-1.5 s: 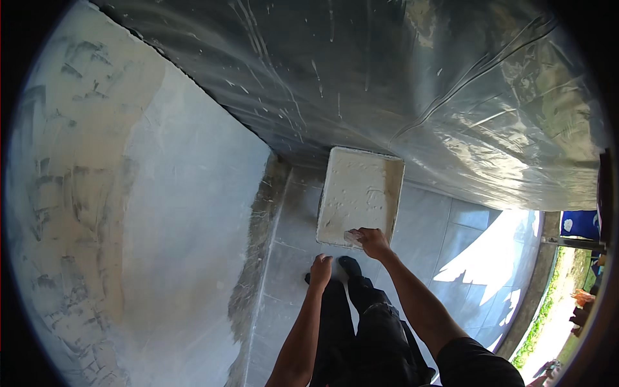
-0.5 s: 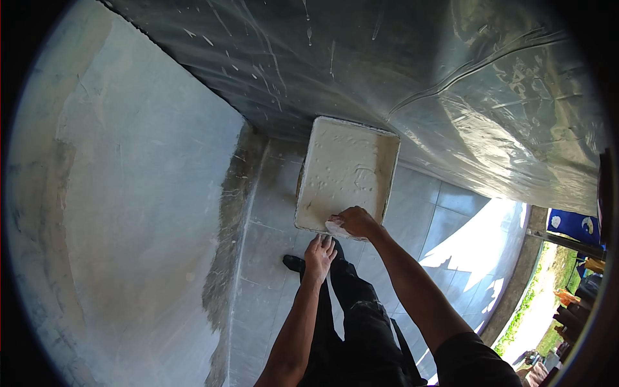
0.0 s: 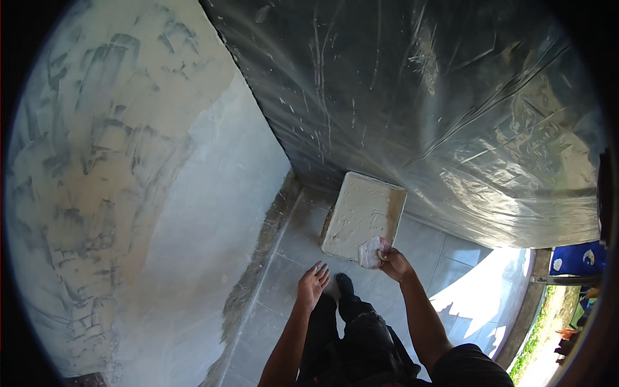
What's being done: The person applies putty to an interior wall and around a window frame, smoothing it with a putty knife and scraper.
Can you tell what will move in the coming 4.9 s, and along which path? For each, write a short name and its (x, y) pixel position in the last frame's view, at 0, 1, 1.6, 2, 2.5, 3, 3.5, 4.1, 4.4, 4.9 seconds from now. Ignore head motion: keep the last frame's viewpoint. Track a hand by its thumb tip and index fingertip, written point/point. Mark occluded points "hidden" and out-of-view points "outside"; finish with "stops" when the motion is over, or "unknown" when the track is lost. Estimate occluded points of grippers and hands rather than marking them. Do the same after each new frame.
red putty-covered scraper: (373, 252) (142, 287) (142, 301) (148, 313) (137, 300) (144, 312) (145, 313) (137, 307) (151, 319) (156, 314)
left hand: (312, 266)/(320, 262) (159, 341)/(156, 329) (161, 353)/(161, 341) (159, 355)/(158, 343) (158, 355)/(160, 344) (150, 365)/(153, 357) (149, 373)/(154, 369) (144, 380)/(148, 370) (137, 383)/(147, 372) (135, 383)/(144, 373)
right hand: (380, 255)/(372, 247) (152, 297)/(140, 285) (152, 312)/(140, 301) (157, 321)/(143, 309) (149, 309)/(132, 299) (153, 319)/(139, 310) (154, 320)/(140, 311) (148, 317)/(138, 306) (156, 323)/(148, 315) (158, 322)/(152, 310)

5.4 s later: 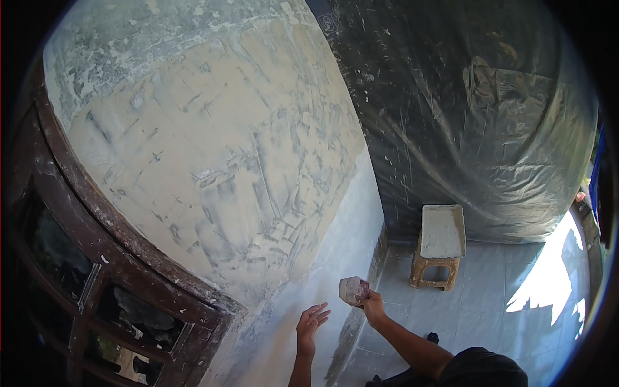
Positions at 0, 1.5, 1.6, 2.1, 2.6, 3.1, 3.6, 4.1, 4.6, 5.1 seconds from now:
red putty-covered scraper: (353, 291) (443, 280) (447, 271) (446, 258) (445, 256) (444, 259) (450, 250) (450, 225) (382, 248) (312, 287)
left hand: (316, 319)/(321, 306) (424, 268)/(430, 275) (422, 269)/(428, 275) (423, 269)/(429, 273) (424, 268)/(431, 270) (425, 266)/(431, 270) (425, 269)/(429, 272) (427, 250)/(431, 252) (378, 290)/(379, 281) (304, 357)/(310, 344)
right hand: (355, 298)/(352, 292) (449, 284)/(444, 276) (450, 277)/(445, 269) (454, 259)/(447, 255) (452, 254)/(446, 253) (450, 257)/(445, 257) (454, 244)/(452, 247) (454, 224)/(447, 222) (392, 246)/(377, 241) (319, 293)/(311, 282)

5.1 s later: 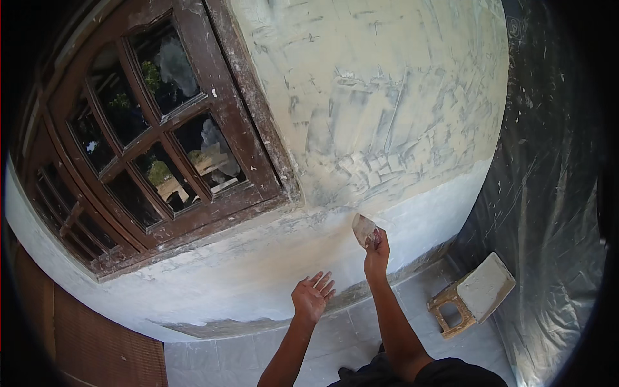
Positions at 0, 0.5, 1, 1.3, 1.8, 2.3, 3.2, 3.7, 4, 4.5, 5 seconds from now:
red putty-covered scraper: (366, 231) (343, 229) (309, 230) (365, 230) (322, 227) (316, 248) (305, 219) (314, 232) (336, 216) (324, 202) (306, 238)
left hand: (309, 278)/(323, 273) (293, 263)/(312, 263) (290, 261)/(306, 265) (285, 261)/(303, 271) (280, 257)/(298, 266) (286, 258)/(301, 265) (280, 257)/(298, 264) (278, 256)/(294, 265) (276, 253)/(294, 263) (283, 250)/(301, 258) (291, 260)/(307, 266)
right hand: (366, 240)/(369, 226) (333, 234)/(343, 226) (302, 240)/(312, 232) (354, 234)/(367, 230) (320, 235)/(330, 225) (311, 254)/(316, 247) (298, 228)/(312, 218) (309, 236)/(315, 230) (328, 219)/(340, 212) (317, 209)/(329, 200) (305, 246)/(310, 237)

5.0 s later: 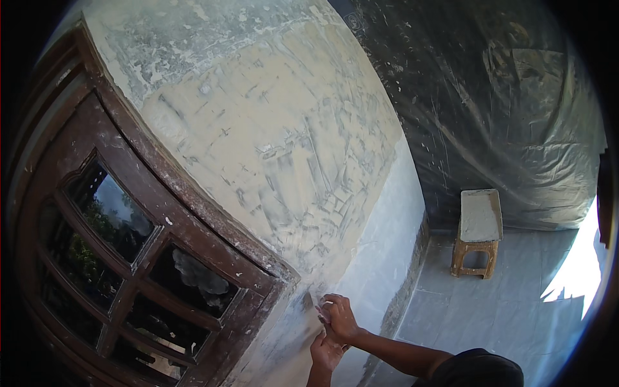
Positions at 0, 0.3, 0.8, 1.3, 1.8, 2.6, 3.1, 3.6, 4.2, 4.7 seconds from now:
red putty-covered scraper: (322, 304) (331, 285) (331, 267) (309, 305) (316, 280) (380, 285) (491, 252) (506, 212) (498, 241) (492, 242)
left hand: (323, 332)/(340, 326) (326, 335)/(344, 331) (315, 342)/(333, 335) (307, 360)/(327, 354) (300, 367)/(320, 361) (355, 338)/(377, 330) (454, 278)/(462, 274) (468, 251)/(472, 250) (492, 258)/(494, 264) (487, 252)/(488, 257)
right hand: (326, 311)/(325, 299) (330, 295)/(333, 282) (326, 279)/(332, 262) (310, 318)/(311, 303) (316, 290)/(324, 276) (394, 287)/(386, 266) (496, 247)/(488, 240) (508, 212)/(504, 205) (502, 238)/(498, 237) (494, 240)/(488, 239)

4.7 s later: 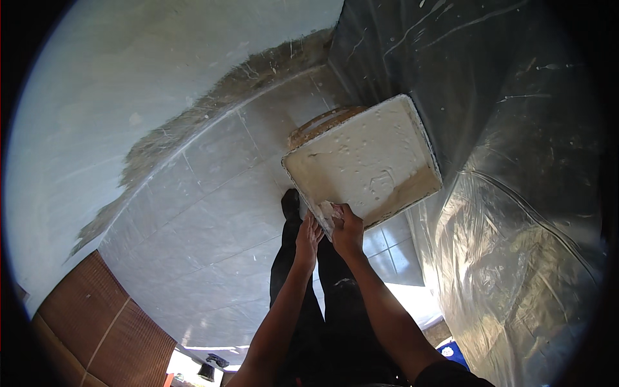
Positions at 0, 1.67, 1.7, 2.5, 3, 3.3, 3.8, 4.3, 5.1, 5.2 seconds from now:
red putty-covered scraper: (330, 216) (370, 197) (367, 202) (359, 164) (314, 167) (321, 192) (333, 183) (316, 179) (331, 178) (333, 174)
right hand: (335, 217)/(333, 204) (386, 202)/(381, 192) (377, 207)/(372, 198) (360, 175)/(355, 161) (335, 170)/(322, 158) (340, 197)/(323, 186) (349, 193)/(338, 178) (337, 185)/(319, 175) (343, 190)/(340, 176) (340, 188)/(338, 173)

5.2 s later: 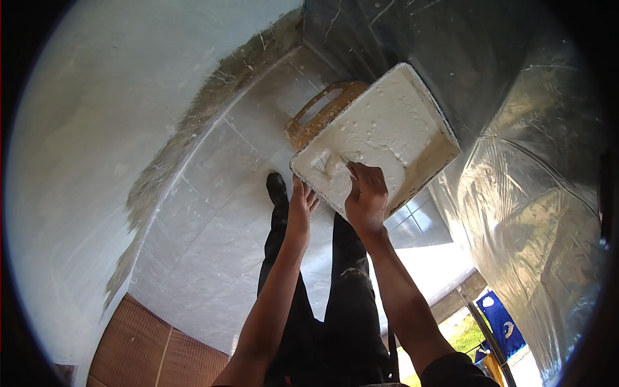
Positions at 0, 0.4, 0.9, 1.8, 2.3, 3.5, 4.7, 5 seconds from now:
red putty-covered scraper: (346, 165) (328, 168) (362, 162) (364, 207) (352, 215) (334, 221) (368, 231) (360, 238)
left hand: (297, 179)/(299, 170) (294, 180)/(299, 176) (289, 174)/(296, 172) (294, 176)/(303, 173) (310, 190)/(326, 191) (304, 185)/(322, 187) stops
right hand: (358, 178)/(352, 163) (342, 177)/(332, 164) (365, 173)/(369, 158) (367, 220)/(374, 210) (339, 227)/(346, 214) (317, 234)/(323, 216) (373, 243)/(375, 228) (368, 246)/(368, 233)

